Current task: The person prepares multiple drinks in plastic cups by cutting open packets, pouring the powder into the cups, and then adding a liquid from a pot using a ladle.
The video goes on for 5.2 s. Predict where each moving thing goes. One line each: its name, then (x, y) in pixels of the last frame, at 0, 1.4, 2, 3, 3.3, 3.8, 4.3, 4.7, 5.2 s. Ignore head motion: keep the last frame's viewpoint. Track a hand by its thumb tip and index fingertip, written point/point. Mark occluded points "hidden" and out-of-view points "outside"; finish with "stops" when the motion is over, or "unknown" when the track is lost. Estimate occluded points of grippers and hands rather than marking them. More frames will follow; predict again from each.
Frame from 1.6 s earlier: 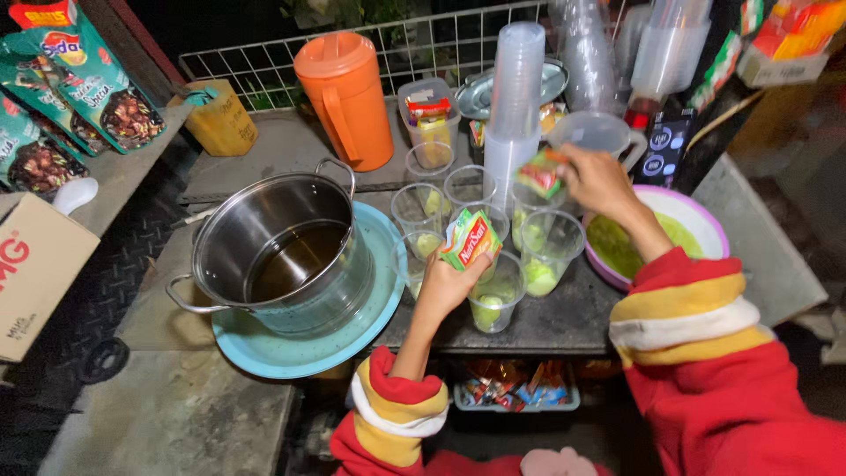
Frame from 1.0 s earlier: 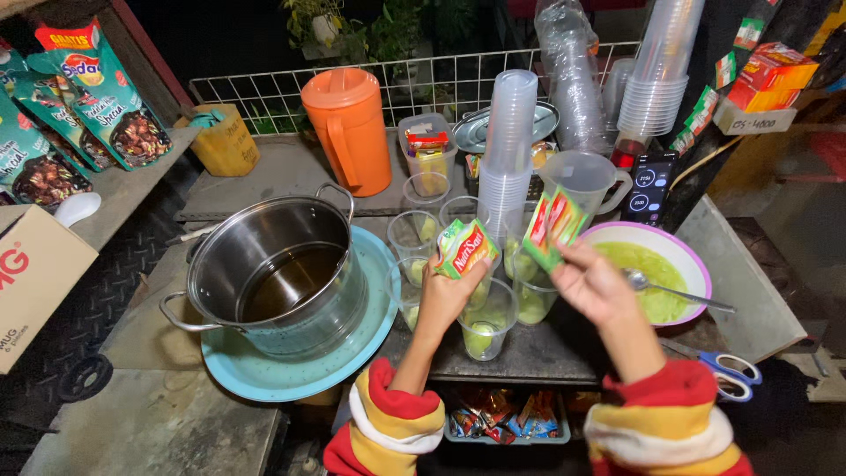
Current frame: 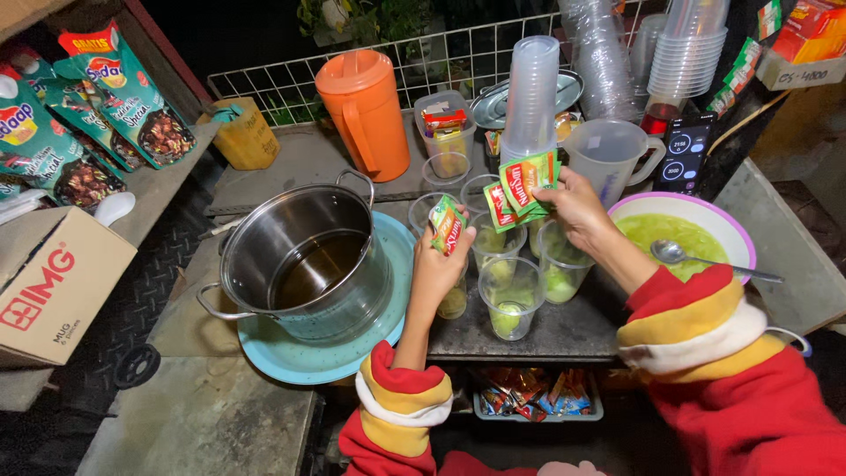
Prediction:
bunch of opened green NutriSari sachets: (521, 189) (496, 212) (529, 261) (530, 255) (513, 265) (563, 237) (539, 272) (534, 276) (551, 254)
left hand: (474, 231)/(461, 210) (482, 236)/(458, 215) (526, 252)/(533, 229) (494, 275)/(497, 265) (490, 291)/(489, 285) (487, 289)/(485, 289) (492, 286)/(490, 288) (491, 279)/(493, 276) (487, 456)/(482, 440)
right hand: (529, 189)/(533, 172) (512, 204)/(511, 184) (542, 278)/(549, 269) (542, 252)/(542, 237) (523, 260)/(522, 247) (572, 237)/(571, 216) (548, 275)/(543, 250) (547, 277)/(555, 259) (560, 272)/(560, 242)

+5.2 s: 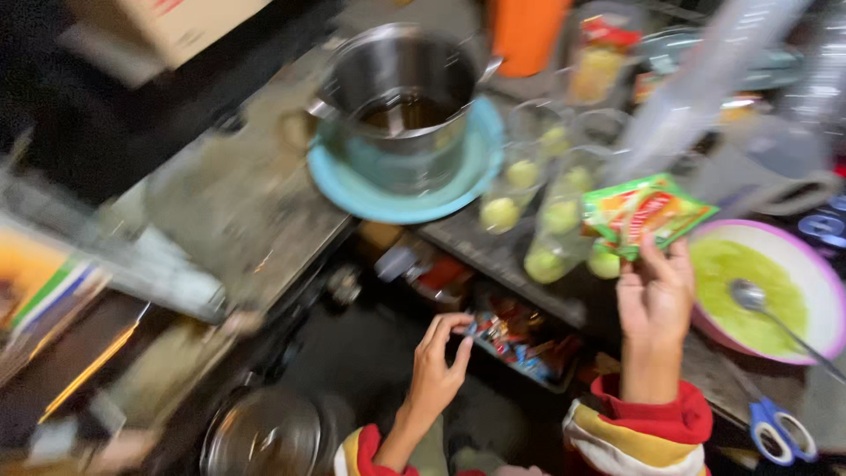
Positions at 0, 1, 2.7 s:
bunch of opened green NutriSari sachets: (645, 214) (396, 380) hidden
left hand: (468, 336)/(471, 324) outside outside
right hand: (642, 236)/(663, 209) (423, 402)/(410, 388) outside

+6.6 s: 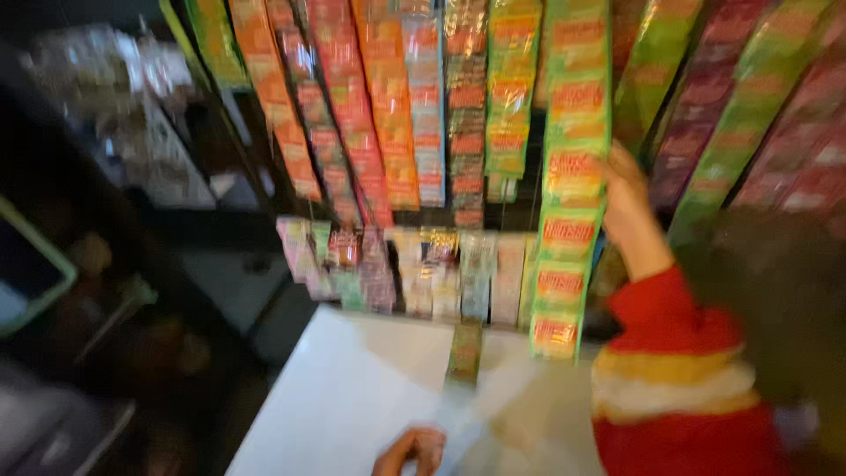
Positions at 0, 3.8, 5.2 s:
right hand: (587, 153)/(585, 136) outside unknown

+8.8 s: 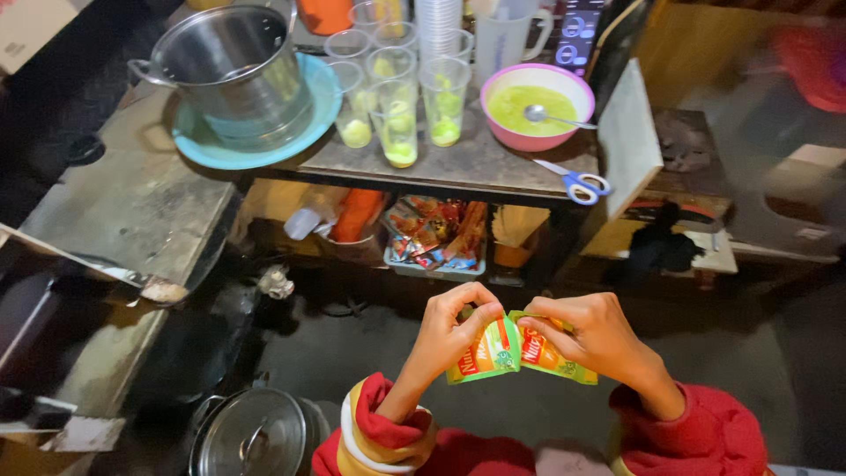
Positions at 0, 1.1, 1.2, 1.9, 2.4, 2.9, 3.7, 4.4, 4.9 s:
strip of sealed green NutriSari sachets: (518, 350) (383, 267) (384, 244) (421, 204) (404, 176) (414, 206) (403, 221) (371, 198) (381, 186)
left hand: (505, 309)/(502, 317) (361, 240)/(357, 248) (346, 221)/(341, 229) (418, 214)/(428, 207) (392, 163)/(396, 147) (376, 194)/(412, 192) (393, 208)/(390, 219) (363, 175)/(368, 186) (334, 159)/(336, 170)
right hand: (527, 326)/(528, 327) (399, 250)/(409, 253) (414, 226)/(422, 230) (412, 187)/(419, 177) (425, 181)/(423, 188) (422, 192)/(426, 195) (398, 210)/(422, 210) (371, 196)/(393, 197) (429, 179)/(430, 184)

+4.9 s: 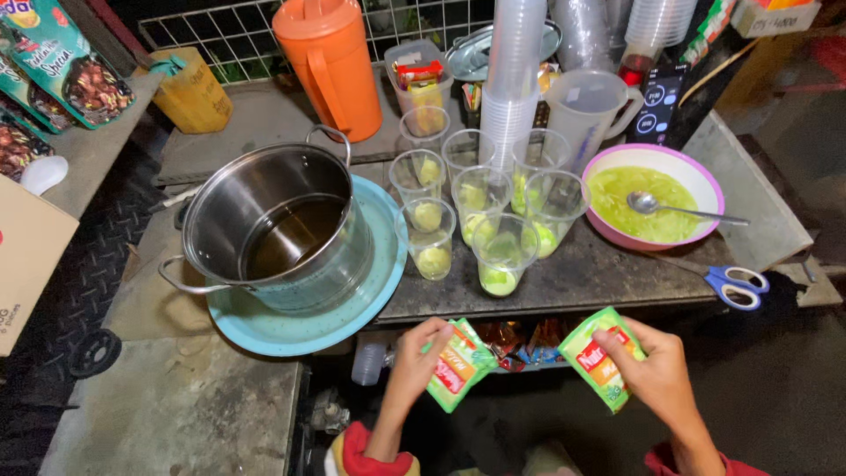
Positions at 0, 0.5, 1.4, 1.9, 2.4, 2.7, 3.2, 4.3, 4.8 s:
strip of sealed green NutriSari sachets: (529, 361) (582, 339) (640, 388) (618, 407) (611, 399) (599, 386) (617, 274) (594, 277) (601, 275)
left hand: (450, 332)/(452, 342) (543, 339)/(531, 327) (598, 380)/(589, 331) (605, 391)/(605, 382) (590, 380)/(593, 373) (567, 364)/(569, 357) (591, 268)/(587, 254) (591, 291)/(575, 262) (595, 277)/(592, 266)
right hand: (596, 343)/(593, 345) (612, 322)/(610, 340) (634, 386)/(629, 361) (616, 387)/(610, 377) (624, 400)/(620, 380) (640, 370)/(625, 356) (652, 258)/(635, 248) (597, 288)/(605, 262) (608, 278)/(606, 262)

